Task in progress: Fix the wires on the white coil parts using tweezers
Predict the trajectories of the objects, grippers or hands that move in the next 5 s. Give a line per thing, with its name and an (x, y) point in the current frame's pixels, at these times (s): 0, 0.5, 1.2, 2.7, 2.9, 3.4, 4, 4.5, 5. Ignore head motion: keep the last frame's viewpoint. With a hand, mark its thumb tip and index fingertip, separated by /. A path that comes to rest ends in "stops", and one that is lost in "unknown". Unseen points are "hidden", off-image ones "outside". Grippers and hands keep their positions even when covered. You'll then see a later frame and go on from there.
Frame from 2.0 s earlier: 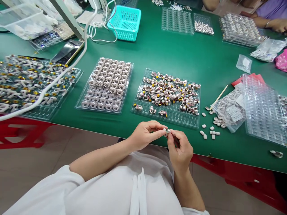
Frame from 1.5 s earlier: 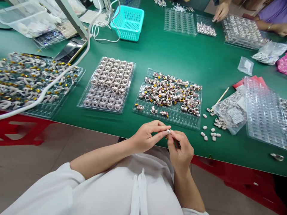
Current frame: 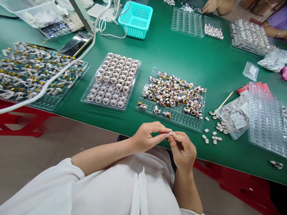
white coil part with wires: (170, 136) (168, 140) (167, 140) (167, 142) (172, 138) (167, 141) (172, 139) (173, 135) (174, 134)
metal tweezers: (179, 144) (180, 145) (179, 146) (179, 147) (184, 145) (175, 152) (187, 141) (180, 136) (182, 140)
left hand: (170, 136)/(174, 134) (169, 141)/(171, 137) (170, 141)/(169, 138) (170, 144)/(169, 137) (171, 139)/(172, 133) (167, 140)/(171, 140) (170, 138)/(181, 141) (171, 133)/(179, 132) (173, 135)/(180, 131)
right hand: (171, 139)/(170, 138) (171, 143)/(170, 142) (170, 143)/(169, 141) (169, 144)/(168, 141) (174, 142)/(173, 137) (173, 145)/(170, 140) (176, 140)/(174, 138) (175, 135)/(173, 132) (177, 136)/(173, 134)

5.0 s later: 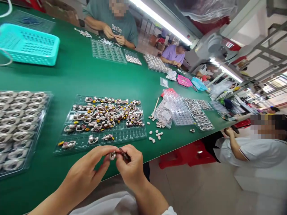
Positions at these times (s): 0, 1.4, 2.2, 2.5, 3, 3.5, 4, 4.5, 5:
white coil part with wires: (113, 156) (113, 157) (108, 159) (106, 159) (106, 160) (105, 163) (108, 163) (112, 159) (113, 155)
metal tweezers: (125, 155) (125, 150) (122, 157) (121, 158) (118, 160) (118, 161) (120, 160) (122, 154) (122, 147)
left hand: (110, 158)/(116, 149) (114, 157)/(118, 153) (111, 158)/(114, 155) (110, 158)/(112, 157) (110, 160)/(110, 159) (105, 167)/(109, 161) (107, 168)/(110, 161) (113, 160)/(112, 157) (111, 158)/(115, 152)
right hand: (118, 155)/(114, 155) (118, 157)/(117, 158) (116, 162)/(112, 161) (114, 161)/(110, 160) (113, 162)/(108, 163) (112, 163)/(108, 165) (114, 163)/(110, 165) (116, 159)/(114, 160) (115, 154)/(116, 155)

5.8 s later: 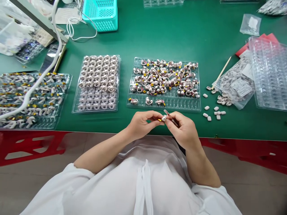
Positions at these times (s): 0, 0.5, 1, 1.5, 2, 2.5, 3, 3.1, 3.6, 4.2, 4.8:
white coil part with wires: (164, 118) (164, 117) (165, 120) (165, 121) (163, 126) (161, 122) (161, 119) stops
metal tweezers: (173, 119) (175, 127) (168, 132) (168, 134) (169, 139) (195, 130) (200, 131) (197, 131) (190, 131) (189, 130) (189, 126)
left hand: (163, 122)/(164, 120) (164, 122)/(163, 118) (165, 122)/(161, 120) (163, 121)/(160, 122) (166, 128)/(166, 125) (166, 122)/(165, 119) (162, 119)/(164, 117) stops
right hand: (166, 120)/(164, 121) (167, 125)/(163, 123) (167, 128)/(162, 125) (167, 128)/(162, 125) (169, 133)/(161, 132) (191, 129)/(180, 121) (198, 130)/(184, 124) (198, 132)/(186, 127) (184, 130)/(182, 125) (183, 130)/(182, 125) (185, 126)/(182, 123)

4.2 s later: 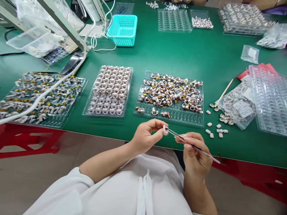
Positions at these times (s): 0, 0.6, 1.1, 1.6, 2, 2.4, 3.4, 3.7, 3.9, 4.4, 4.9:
white coil part with wires: (165, 130) (166, 131) (168, 134) (167, 135) (166, 134) (167, 135) (166, 137) (170, 135) (170, 134) (168, 132) (173, 137)
metal tweezers: (194, 146) (193, 142) (194, 141) (192, 144) (188, 147) (192, 141) (193, 141) (186, 138) (184, 138) (181, 136) (185, 136)
left hand: (165, 131)/(167, 128) (167, 131)/(169, 129) (166, 133)/(171, 132) (167, 133)/(171, 132) (169, 134)/(170, 134) (167, 134)/(170, 133) (167, 136)/(169, 138) (170, 134)/(172, 135) (172, 133)/(174, 132) (172, 133)/(173, 128) (173, 137)/(179, 132)
right hand: (187, 145)/(187, 140) (189, 142)/(187, 138) (191, 139)/(189, 137) (190, 144)/(188, 142) (189, 149)/(187, 147) (190, 142)/(187, 139) (198, 140)/(190, 140) (179, 138)/(177, 134) (170, 138)/(173, 134) (168, 135)/(172, 133) (175, 134)/(175, 135)

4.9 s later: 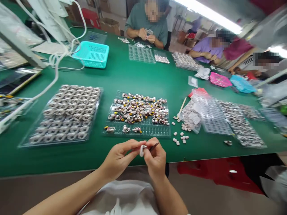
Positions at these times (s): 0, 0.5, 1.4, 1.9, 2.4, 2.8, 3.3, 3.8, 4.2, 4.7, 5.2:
white coil part with wires: (143, 150) (142, 152) (141, 153) (141, 152) (140, 154) (141, 150) (141, 148) (139, 144) (139, 147) (140, 148) (143, 151)
left hand: (142, 150)/(147, 145) (142, 151)/(146, 146) (141, 151)/(146, 148) (140, 151)/(145, 145) (140, 151)/(145, 148) (140, 149)/(145, 144) (141, 147)/(145, 143) (141, 143)/(142, 141) (141, 145)/(141, 143) (141, 147)/(143, 143) (139, 149)/(145, 146)
right hand: (145, 148)/(145, 148) (143, 151)/(144, 152) (143, 151)/(141, 151) (142, 150)/(141, 150) (142, 152)/(140, 152) (142, 148)/(141, 148) (143, 147)/(141, 146) (142, 150)/(140, 148) (139, 150)/(140, 152) (143, 150)/(142, 152) (145, 151)/(145, 152)

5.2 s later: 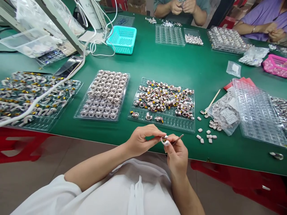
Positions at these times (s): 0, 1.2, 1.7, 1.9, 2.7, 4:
white coil part with wires: (165, 141) (160, 146) (167, 143) (167, 143) (164, 145) (163, 139)
metal tweezers: (176, 142) (173, 145) (179, 143) (179, 144) (175, 147) (191, 154)
left hand: (162, 139)/(168, 137) (159, 146)/(163, 145) (164, 144)/(168, 140) (164, 144)/(169, 140) (166, 146)/(166, 144) (165, 138)/(164, 136)
right hand: (166, 142)/(166, 142) (163, 147)/(164, 145) (168, 142)/(169, 140) (168, 143)/(169, 141) (167, 146)/(167, 145) (178, 150)/(180, 146)

